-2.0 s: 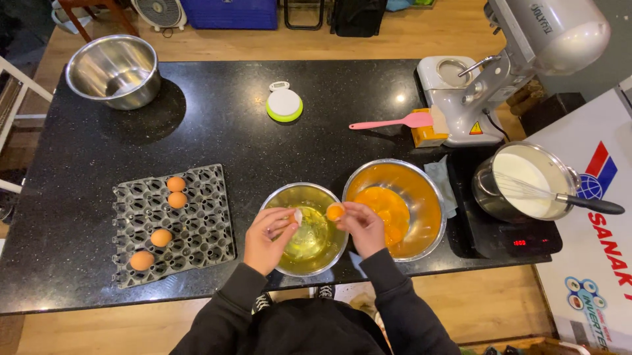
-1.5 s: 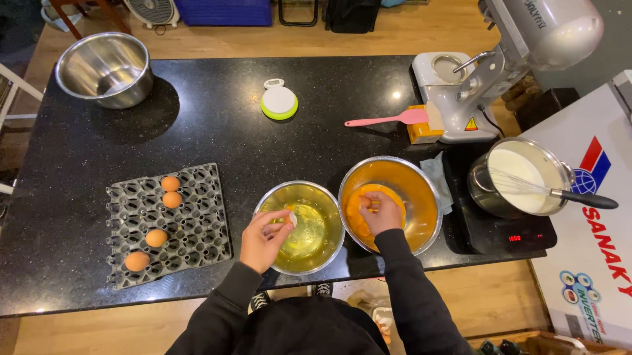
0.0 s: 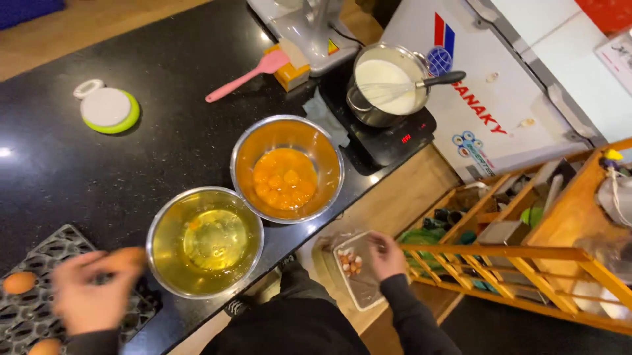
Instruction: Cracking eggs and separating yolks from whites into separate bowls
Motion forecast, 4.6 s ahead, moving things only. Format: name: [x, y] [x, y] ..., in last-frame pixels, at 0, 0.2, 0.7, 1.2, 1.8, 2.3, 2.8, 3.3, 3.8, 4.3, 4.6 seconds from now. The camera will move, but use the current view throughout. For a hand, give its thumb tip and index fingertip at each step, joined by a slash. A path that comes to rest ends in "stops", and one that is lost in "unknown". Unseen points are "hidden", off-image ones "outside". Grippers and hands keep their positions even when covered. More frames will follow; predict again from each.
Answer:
brown egg: [124, 259] [233, 255] [250, 247] [234, 259] [209, 267] [210, 260] [200, 253] [186, 255] [190, 256] [196, 257] [205, 244]
left hand: [132, 262]/[94, 257] [242, 264]/[214, 238] [223, 256]/[200, 246] [230, 264]/[225, 250] [224, 264]/[209, 249] [219, 261]/[207, 248] [203, 253]/[189, 238] [191, 256]/[177, 238] [192, 260]/[181, 242] [134, 263]/[125, 245] [172, 256]/[163, 241]
right hand: [372, 245]/[369, 236] [281, 250]/[277, 230] [257, 249]/[244, 236] [244, 257]/[231, 242] [223, 266]/[215, 242] [228, 256]/[219, 236] [227, 243]/[217, 220] [224, 240]/[211, 218] [220, 236]/[205, 224] [227, 229]/[212, 216] [230, 226]/[216, 212]

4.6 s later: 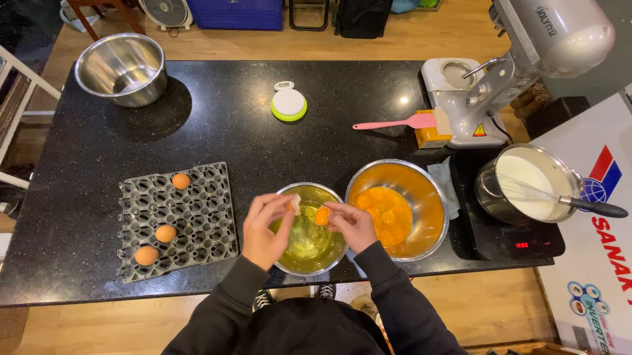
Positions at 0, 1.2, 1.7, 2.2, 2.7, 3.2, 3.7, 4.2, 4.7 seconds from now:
brown egg: [322, 215] [308, 213] [316, 214] [322, 221] [324, 213] [317, 216] [327, 208] [321, 212] [336, 204]
left hand: [291, 212]/[293, 198] [298, 221]/[297, 204] [286, 222]/[287, 209] [288, 225]/[290, 212] [307, 227]/[307, 211] [305, 226]/[305, 211] [301, 224]/[301, 209] [311, 223]/[311, 210] [304, 224]/[303, 213]
right hand: [330, 219]/[326, 203] [320, 218]/[318, 206] [328, 216]/[321, 202] [330, 219]/[322, 211] [335, 210]/[329, 200] [325, 212]/[319, 203] [337, 203]/[327, 198] [330, 207]/[323, 201] [344, 198]/[337, 192]

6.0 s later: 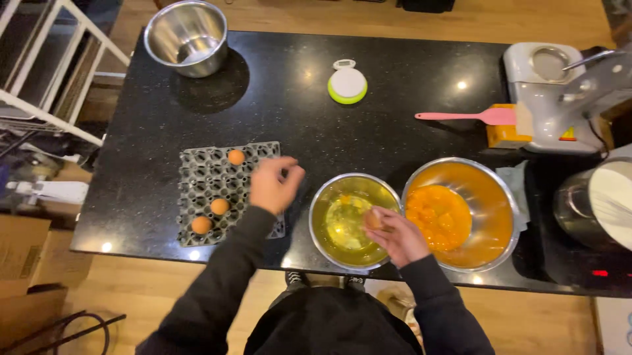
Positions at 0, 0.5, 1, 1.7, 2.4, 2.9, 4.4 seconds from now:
brown egg: [374, 219] [469, 314] hidden hidden hidden hidden hidden
brown egg: [235, 157] [233, 152] [361, 225] [392, 236] [365, 222] [360, 218] [362, 204]
left hand: [297, 167]/[292, 161] [236, 154]/[213, 148] [357, 233]/[354, 205] [361, 234]/[358, 221] [361, 230]/[358, 212] [356, 226]/[351, 209] [349, 210]/[348, 190]
right hand: [381, 218]/[373, 207] [479, 321]/[462, 308] [441, 287]/[447, 275] [388, 245]/[387, 228] [363, 230]/[362, 211] [358, 227]/[360, 208] [385, 212]/[386, 191]

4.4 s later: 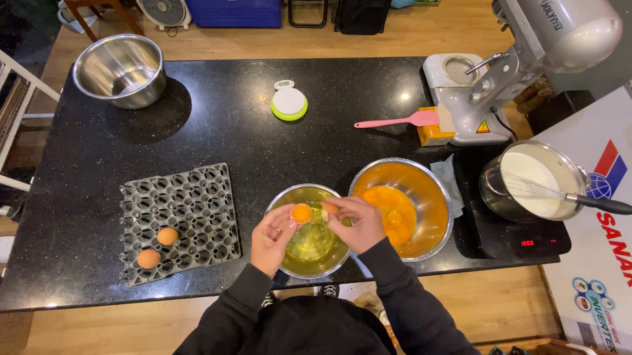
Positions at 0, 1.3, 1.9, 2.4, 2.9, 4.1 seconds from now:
brown egg: [304, 213] [324, 214] [307, 209] [310, 210] [313, 214] [318, 220]
left hand: [295, 221]/[293, 203] [286, 203]/[289, 185] [299, 219]/[296, 201] [297, 217]/[297, 200] [304, 217]/[302, 200] [303, 229]/[302, 216]

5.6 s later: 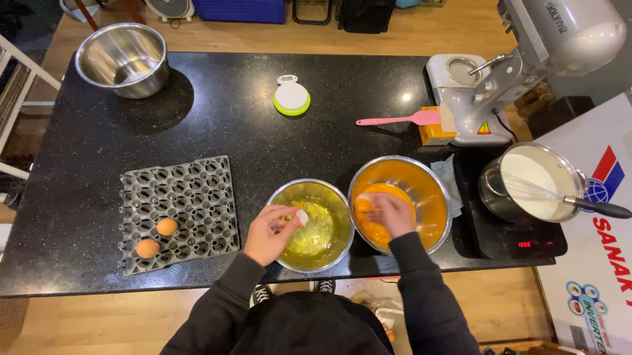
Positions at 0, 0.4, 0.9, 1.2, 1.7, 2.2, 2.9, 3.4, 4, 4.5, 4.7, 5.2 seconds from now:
brown egg: [364, 204] [379, 198] [322, 212] [373, 234] hidden hidden hidden hidden hidden hidden hidden hidden
brown egg: [167, 227] [167, 227] [167, 227] [165, 222] [162, 215] [343, 231] [334, 225] [317, 221] [317, 216] [317, 211] [314, 210] [320, 211]
left hand: [298, 221]/[297, 209] [305, 214]/[304, 200] [312, 214]/[303, 197] [209, 203]/[194, 197] [168, 216]/[145, 215] [342, 239]/[333, 209] [330, 238]/[333, 216] [314, 229]/[312, 211] [314, 220]/[312, 207] [305, 217]/[307, 199] [305, 218]/[306, 199] [311, 218]/[317, 201]
right hand: [375, 199]/[369, 194] [372, 196]/[377, 190] [327, 209]/[322, 204] [383, 227]/[366, 224] [460, 327]/[455, 334] [338, 250]/[344, 223] [332, 232]/[336, 217] [318, 230]/[322, 213] [326, 223]/[326, 207] [331, 218]/[332, 200] [337, 214]/[339, 195] [324, 224]/[328, 204]

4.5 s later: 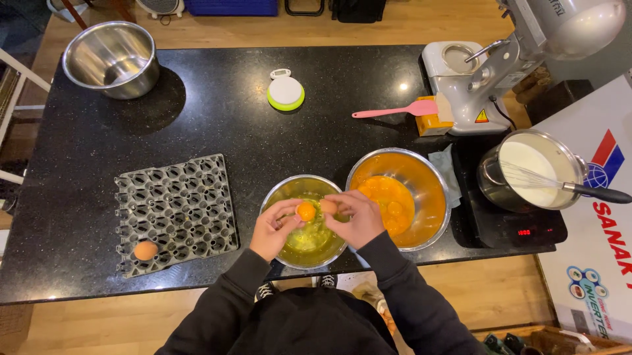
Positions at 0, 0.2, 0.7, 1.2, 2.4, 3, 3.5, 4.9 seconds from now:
left hand: [300, 216]/[301, 198] [300, 217]/[300, 198] [306, 217]/[311, 200] [284, 200]/[288, 182] [298, 214]/[297, 195] [295, 211]/[296, 193] [303, 214]/[298, 194] [297, 210]/[297, 191]

